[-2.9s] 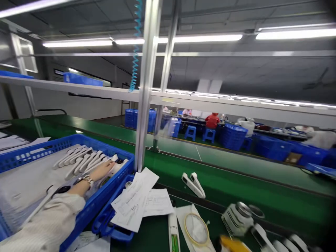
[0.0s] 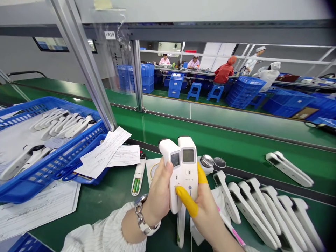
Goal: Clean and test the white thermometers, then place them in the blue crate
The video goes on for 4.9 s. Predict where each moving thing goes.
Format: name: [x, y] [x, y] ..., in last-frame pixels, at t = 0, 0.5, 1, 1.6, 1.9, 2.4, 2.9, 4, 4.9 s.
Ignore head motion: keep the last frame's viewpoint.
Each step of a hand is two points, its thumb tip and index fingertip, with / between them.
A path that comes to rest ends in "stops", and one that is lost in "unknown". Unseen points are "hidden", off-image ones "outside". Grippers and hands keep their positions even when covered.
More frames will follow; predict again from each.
white infrared thermometer: [172, 174] [171, 173] [170, 173] [165, 175] [172, 167] [174, 169] [177, 170] [173, 173] [147, 160]
white infrared thermometer: [188, 172] [186, 172] [184, 171] [189, 172] [187, 165] [187, 166] [192, 167] [192, 176] [149, 174]
pair of white thermometers: [289, 169] [289, 169] [289, 169] [289, 169] [289, 169] [289, 169] [289, 169] [289, 169] [205, 149]
left hand: [169, 161]/[178, 152] [166, 152]/[183, 152] [166, 152]/[184, 153] [161, 146]/[181, 149] [176, 161]/[175, 147] [180, 164]/[179, 149] [182, 163]/[176, 143] [186, 172]/[179, 151] [134, 162]/[152, 163]
right hand: [178, 184]/[189, 156] [174, 209]/[175, 162] [171, 210]/[177, 161] [202, 177]/[183, 167] [189, 184]/[193, 158] [189, 192]/[189, 159] [190, 184]/[194, 158] [190, 191]/[183, 177] [213, 153]/[216, 156]

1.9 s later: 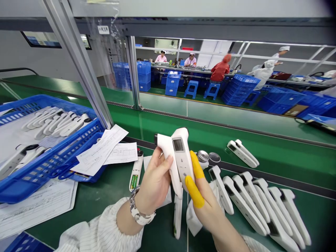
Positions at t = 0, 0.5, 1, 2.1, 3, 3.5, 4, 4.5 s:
white infrared thermometer: [169, 162] [171, 165] [173, 166] [170, 169] [127, 160] [133, 171] [163, 173] [171, 166]
white infrared thermometer: [183, 160] [183, 161] [187, 162] [188, 170] [138, 171] [147, 179] [183, 185] [193, 165]
pair of white thermometers: [243, 153] [243, 153] [243, 153] [243, 153] [200, 144] [309, 215] stops
left hand: [172, 155]/[171, 143] [176, 158]/[174, 144] [177, 157]/[172, 138] [181, 165]/[175, 146] [130, 157]/[148, 157] [137, 159]/[154, 140] [178, 167]/[175, 152] [176, 153]/[175, 139]
right hand: [185, 177]/[189, 153] [184, 185]/[185, 154] [185, 178]/[189, 153] [186, 183]/[178, 171] [208, 148]/[211, 151] unknown

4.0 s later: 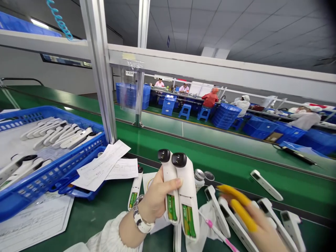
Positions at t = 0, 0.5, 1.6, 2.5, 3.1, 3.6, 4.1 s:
white infrared thermometer: [170, 185] [175, 181] [180, 196] [174, 187] [166, 183] [171, 195] [172, 192]
white infrared thermometer: [186, 196] [192, 181] [198, 195] [195, 193] [181, 193] [185, 212] [184, 201]
white cleaning cloth: [205, 225] [205, 225] [205, 225] [205, 225] [201, 224] [183, 196] [193, 246]
left hand: [183, 180]/[179, 168] [179, 169]/[177, 157] [176, 171]/[182, 176] [173, 171]/[181, 177] [164, 161]/[175, 166] [170, 166]/[177, 184] [172, 166]/[181, 184]
right hand: [231, 202]/[224, 190] [192, 188]/[189, 172] [201, 194]/[194, 187] [196, 187]/[185, 177] [201, 229]/[197, 229] [178, 195]/[174, 190] [207, 208]/[197, 199]

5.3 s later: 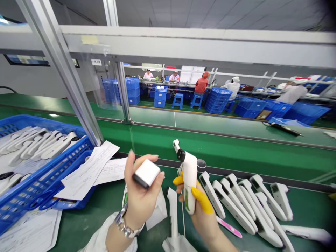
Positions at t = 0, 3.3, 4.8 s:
white infrared thermometer: [177, 146] [157, 173] [148, 171]
white infrared thermometer: [307, 233] [224, 169] [168, 172]
left hand: [161, 175]/[135, 155] [176, 186]/[176, 165] [168, 184]/[169, 171]
right hand: [192, 184]/[182, 177] [219, 189]/[220, 165] unknown

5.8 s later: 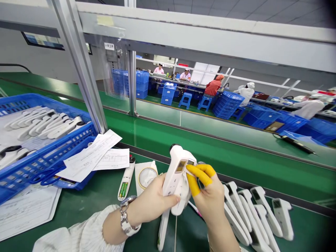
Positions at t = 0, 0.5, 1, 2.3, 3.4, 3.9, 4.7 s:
white infrared thermometer: [173, 170] [168, 168] [169, 170] [174, 174] [174, 181] [179, 183] [182, 182]
white infrared thermometer: [183, 183] [181, 182] [182, 183] [184, 185] [187, 192] [190, 193] [192, 192]
white cleaning cloth: [186, 185] [189, 194] [189, 197] [180, 220] stops
left hand: [181, 199]/[182, 182] [181, 196]/[182, 175] [182, 199]/[182, 176] [186, 198]/[186, 175] [174, 183]/[184, 178] [182, 192]/[187, 181] [183, 195]/[188, 182]
right hand: [190, 176]/[185, 169] [195, 187]/[186, 178] [196, 185]/[184, 177] [182, 186]/[180, 165] [194, 183]/[184, 176] [197, 184]/[188, 179] [197, 190]/[184, 177]

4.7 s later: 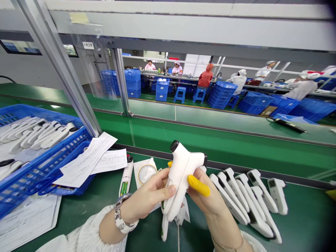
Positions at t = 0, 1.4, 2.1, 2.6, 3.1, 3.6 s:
white infrared thermometer: [176, 174] [143, 162] [140, 163] [142, 162] [142, 162] [142, 165]
white infrared thermometer: [185, 182] [201, 183] [199, 184] stops
left hand: [178, 186]/[183, 173] [137, 167]/[153, 153] [133, 168]/[154, 149] [139, 169]/[152, 152] [135, 168]/[154, 151] [137, 162]/[156, 153]
right hand: [189, 179]/[178, 168] [211, 169]/[199, 163] [212, 176]/[206, 167] [210, 166]/[196, 161] [207, 169]/[198, 157] [203, 171]/[195, 159]

